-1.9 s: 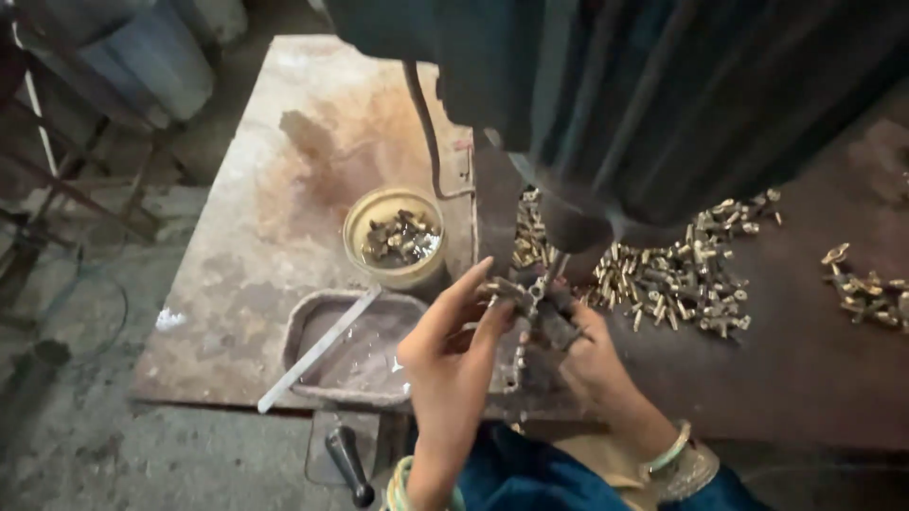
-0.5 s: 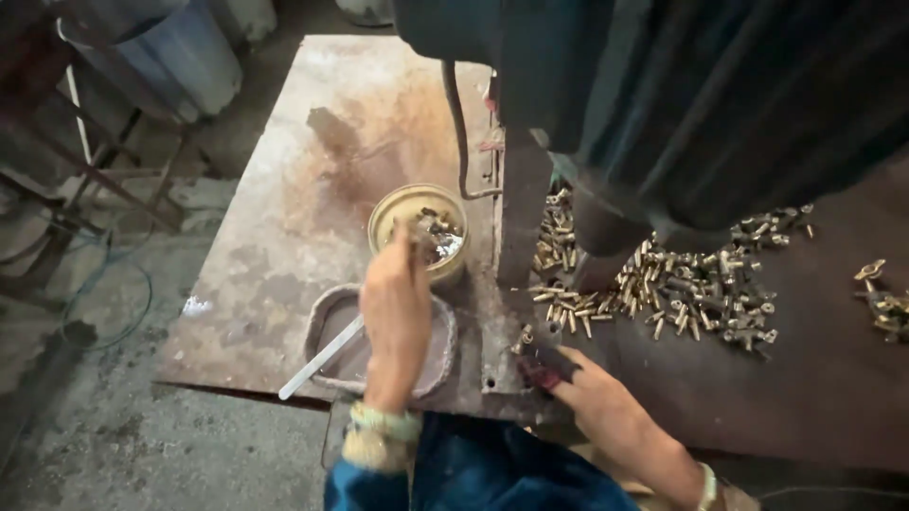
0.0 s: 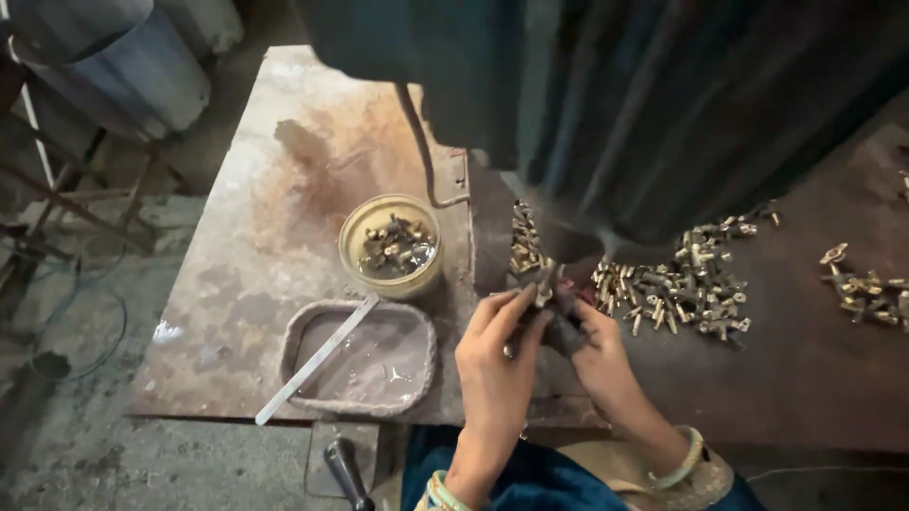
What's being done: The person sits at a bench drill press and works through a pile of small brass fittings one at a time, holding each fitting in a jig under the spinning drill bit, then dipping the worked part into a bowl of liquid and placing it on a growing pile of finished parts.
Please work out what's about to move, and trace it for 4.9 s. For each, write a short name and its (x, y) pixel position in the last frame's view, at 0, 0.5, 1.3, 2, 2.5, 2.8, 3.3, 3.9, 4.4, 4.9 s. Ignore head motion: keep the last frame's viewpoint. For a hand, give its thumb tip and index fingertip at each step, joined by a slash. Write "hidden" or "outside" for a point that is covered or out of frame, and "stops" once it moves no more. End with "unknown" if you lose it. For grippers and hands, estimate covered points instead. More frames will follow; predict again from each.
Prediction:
dark hand-held jig: (564, 326) (561, 318) (558, 300) (540, 311) (572, 314) (557, 320) stops
brass valve fitting: (505, 340) (505, 340) (505, 340) (505, 340) (505, 340) (505, 340) (505, 340) (505, 340) (483, 359) (485, 340)
brass valve fitting: (544, 290) (537, 293) (526, 298) (526, 277) (553, 289) (542, 296) stops
brass valve fitting: hidden hidden (565, 401) (519, 373) stops
small brass pin: hidden hidden hidden hidden hidden (408, 366) (462, 405) (497, 374) hidden hidden
left hand: (538, 317)/(529, 286) (620, 368)/(615, 346) (563, 423)/(559, 392) (620, 345)/(621, 327) (439, 382)/(441, 369) (408, 382)/(410, 373) (470, 415)/(467, 401) (497, 370)/(483, 361) (488, 368)/(479, 343) (486, 354)/(469, 321)
right hand: (553, 328)/(546, 294) (561, 346)/(577, 310) (544, 307)/(526, 301) (556, 333)/(555, 292) (577, 339)/(562, 305) (557, 345)/(537, 306) (567, 329)/(558, 289) (573, 338)/(561, 293) (560, 334)/(538, 310) (555, 315)/(532, 301)

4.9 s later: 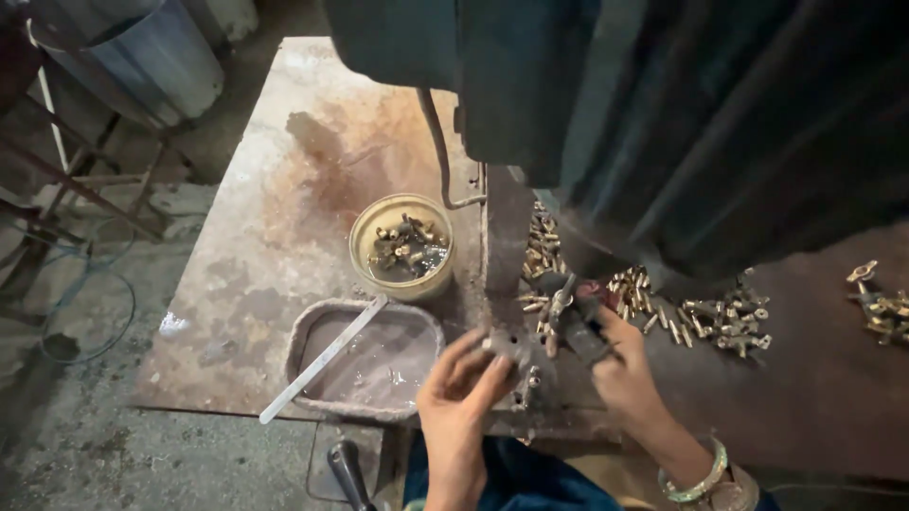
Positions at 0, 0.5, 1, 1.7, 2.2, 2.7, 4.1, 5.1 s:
dark hand-held jig: (579, 329) (576, 350) (541, 380) (571, 306) (560, 320) (588, 311) (588, 339) (588, 325)
brass valve fitting: (500, 348) (500, 348) (439, 358) hidden hidden hidden hidden hidden
brass valve fitting: (560, 301) (549, 335) (507, 352) stops
brass valve fitting: (531, 383) (531, 383) (532, 349) (533, 313) (530, 306) (547, 296) (568, 308) (571, 290)
small brass pin: hidden hidden hidden hidden hidden hidden (402, 385) (506, 422)
left hand: (501, 364)/(484, 328) (512, 394)/(516, 354) (453, 345)/(449, 322) (530, 337)/(528, 316) (599, 319)/(590, 325) (553, 412)/(560, 381) (398, 384)/(401, 375) (507, 430)/(502, 416)
right hand: (572, 324)/(549, 308) (577, 388)/(559, 362) (573, 401)/(529, 372) (586, 335)/(583, 310) (571, 344)/(583, 303) (582, 318)/(557, 304) (603, 360)/(580, 311) (584, 337)/(574, 306)

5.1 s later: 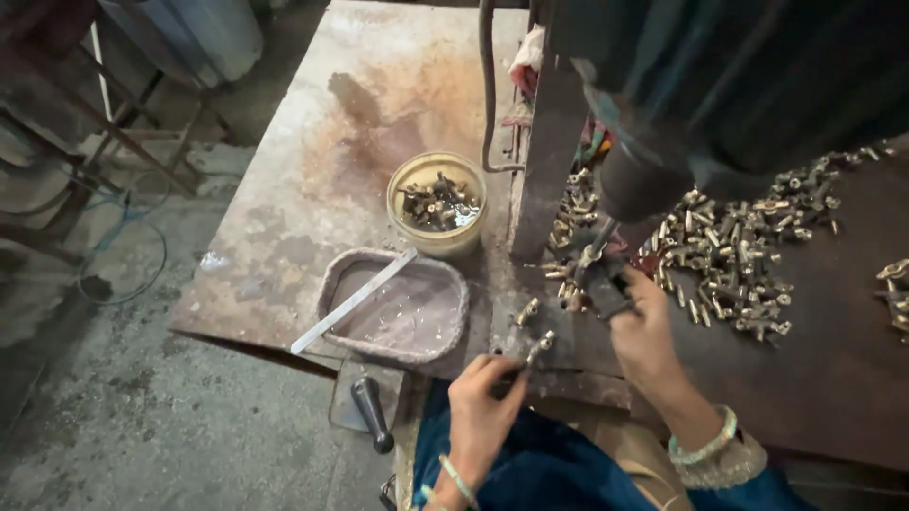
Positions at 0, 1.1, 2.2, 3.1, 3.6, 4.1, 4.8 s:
dark hand-held jig: (605, 290) (597, 298) (566, 345) (575, 305) (579, 286) (599, 262) (568, 294)
brass valve fitting: (527, 311) (585, 242) (464, 220) hidden hidden hidden hidden
brass valve fitting: (589, 258) hidden (526, 309) stops
brass valve fitting: (541, 346) hidden (536, 354) (549, 295) (555, 266) (570, 250) (567, 261)
brass valve fitting: hidden hidden hidden hidden hidden (562, 341) (537, 335)
left hand: (522, 376)/(518, 362) (541, 272)/(536, 254) (454, 249)/(453, 211) (582, 329)/(583, 298) (704, 251)/(705, 230) (573, 353)/(560, 336) (599, 318)/(602, 301)
right hand: (600, 299)/(593, 271) (587, 303)/(588, 270) (589, 385)/(558, 346) (593, 306)/(596, 276) (588, 309)/(600, 273) (592, 267)/(573, 255) (579, 306)/(593, 279)

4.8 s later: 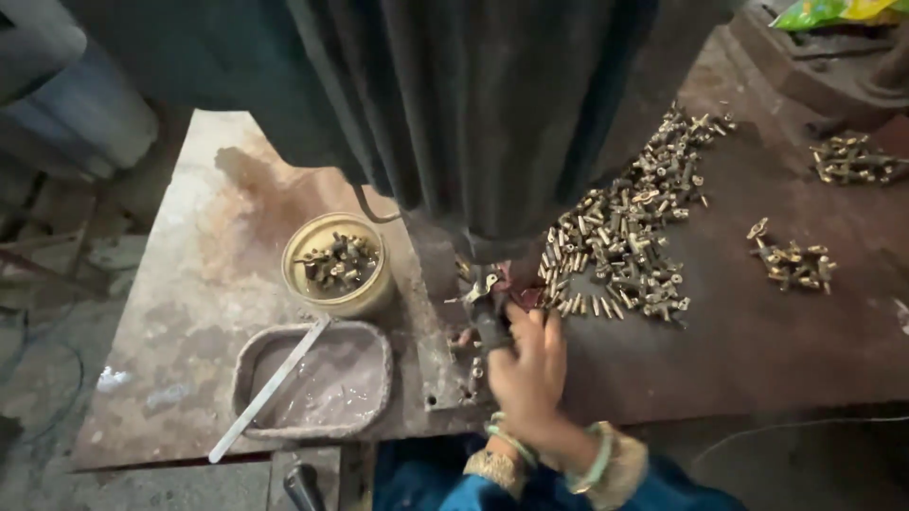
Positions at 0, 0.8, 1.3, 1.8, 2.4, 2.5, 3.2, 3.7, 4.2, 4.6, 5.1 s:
dark hand-held jig: (490, 321) (510, 320) (499, 320) (518, 314) (509, 314) (512, 311) (508, 323) (517, 327) (512, 388) (501, 354) (517, 311)
brass valve fitting: (462, 341) (462, 341) (462, 341) (462, 341) (462, 341) (462, 341) (460, 338) (477, 288) (444, 355) hidden hidden
brass valve fitting: (480, 290) (481, 300) (483, 293) (500, 285) (488, 288) (491, 284) (487, 292) (484, 335) (481, 375) (451, 341) (451, 341)
brass valve fitting: (476, 373) (476, 373) (476, 373) (476, 373) (476, 373) (476, 373) (476, 373) (476, 362) (476, 351) (476, 343) (487, 298)
small brass pin: hidden hidden hidden (393, 407) (449, 396) (453, 392) hidden hidden hidden hidden hidden
left hand: (531, 333)/(529, 317) (556, 423)/(556, 416) (348, 411)/(348, 393) (400, 414)/(397, 398) (454, 417)/(444, 404) (457, 416)/(451, 401) (444, 369)/(449, 353) (432, 354)/(395, 335) (423, 372)/(423, 344) (389, 355)/(381, 325) (461, 329)/(446, 294)
right hand: (503, 331)/(511, 301) (513, 333)/(499, 305) (500, 338)/(479, 314) (531, 339)/(533, 296) (515, 322)/(510, 286) (511, 321)/(502, 287) (513, 331)/(492, 304) (505, 326)/(494, 301) (541, 399)/(505, 363) (521, 375)/(496, 337) (537, 321)/(526, 290)

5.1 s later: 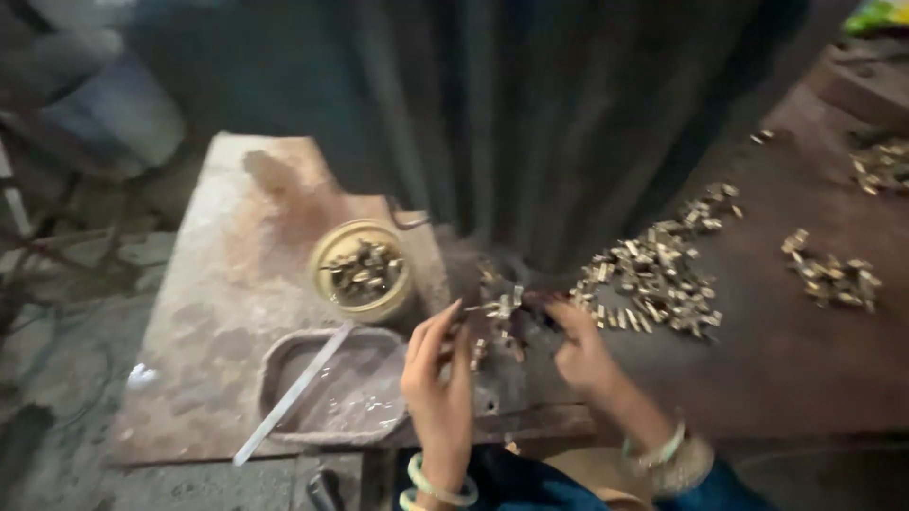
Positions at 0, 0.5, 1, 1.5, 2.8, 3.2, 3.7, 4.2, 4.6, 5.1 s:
dark hand-held jig: (537, 318) (514, 334) (512, 318) (525, 321) (530, 320) (527, 325) (522, 331) (529, 332) (497, 375) (524, 327)
brass valve fitting: (480, 352) (480, 352) (480, 352) (480, 352) (480, 352) (469, 347) (456, 387) (445, 325) (373, 283) hidden
brass valve fitting: (507, 305) (483, 320) (495, 287) (502, 293) (507, 294) (505, 299) (499, 305) (500, 314) (454, 356) (454, 356)
brass valve fitting: hidden hidden hidden (483, 383) (478, 376) (478, 376) (478, 376) (478, 376) (486, 342) (497, 299)
left hand: (485, 337)/(471, 303) (624, 280)/(626, 276) (535, 387)/(521, 359) (501, 441)/(500, 424) (461, 423)/(455, 418) (463, 372)/(451, 358) (450, 401)/(432, 374) (442, 367)/(448, 325) (356, 314)/(341, 287) (488, 331)/(474, 305)
right hand: (557, 329)/(546, 298) (514, 345)/(511, 316) (529, 334)/(525, 300) (543, 353)/(540, 311) (542, 347)/(547, 301) (541, 343)/(539, 304) (530, 352)/(503, 325) (544, 365)/(533, 332) (540, 412)/(488, 379) (512, 334)/(505, 308)

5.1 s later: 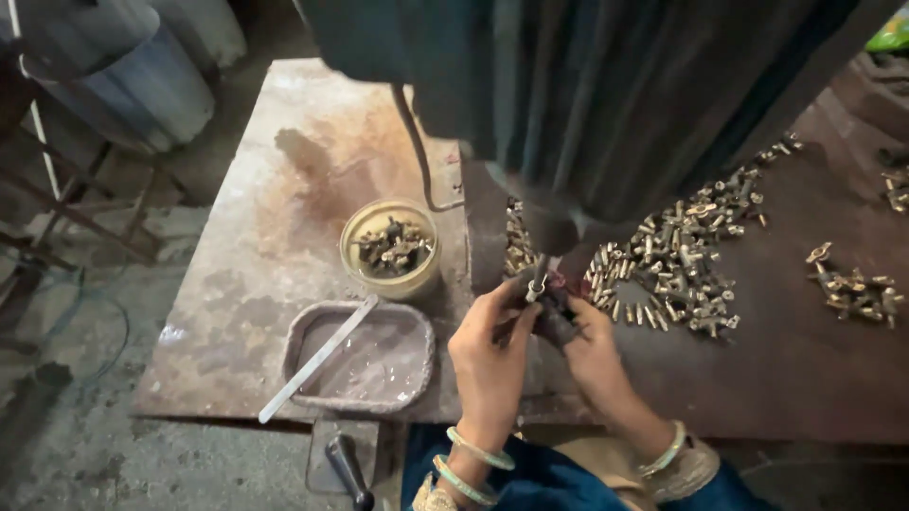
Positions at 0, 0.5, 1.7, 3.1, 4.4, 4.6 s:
dark hand-held jig: (557, 321) (535, 330) (539, 302) (554, 319) (560, 319) (555, 351)
brass valve fitting: (486, 343) (486, 343) (486, 343) (486, 343) (498, 311) (501, 327)
brass valve fitting: (537, 288) hidden (510, 280) (535, 289) (537, 287) (529, 335)
left hand: (534, 312)/(522, 287) (576, 320)/(571, 315) (591, 380)/(593, 365) (489, 425)/(486, 409) (482, 318)/(448, 271) (490, 344)/(501, 310)
right hand: (545, 327)/(539, 301) (545, 346)/(545, 308) (555, 333)/(552, 292) (565, 345)/(571, 300) (565, 328)/(552, 299) (561, 353)/(556, 323)

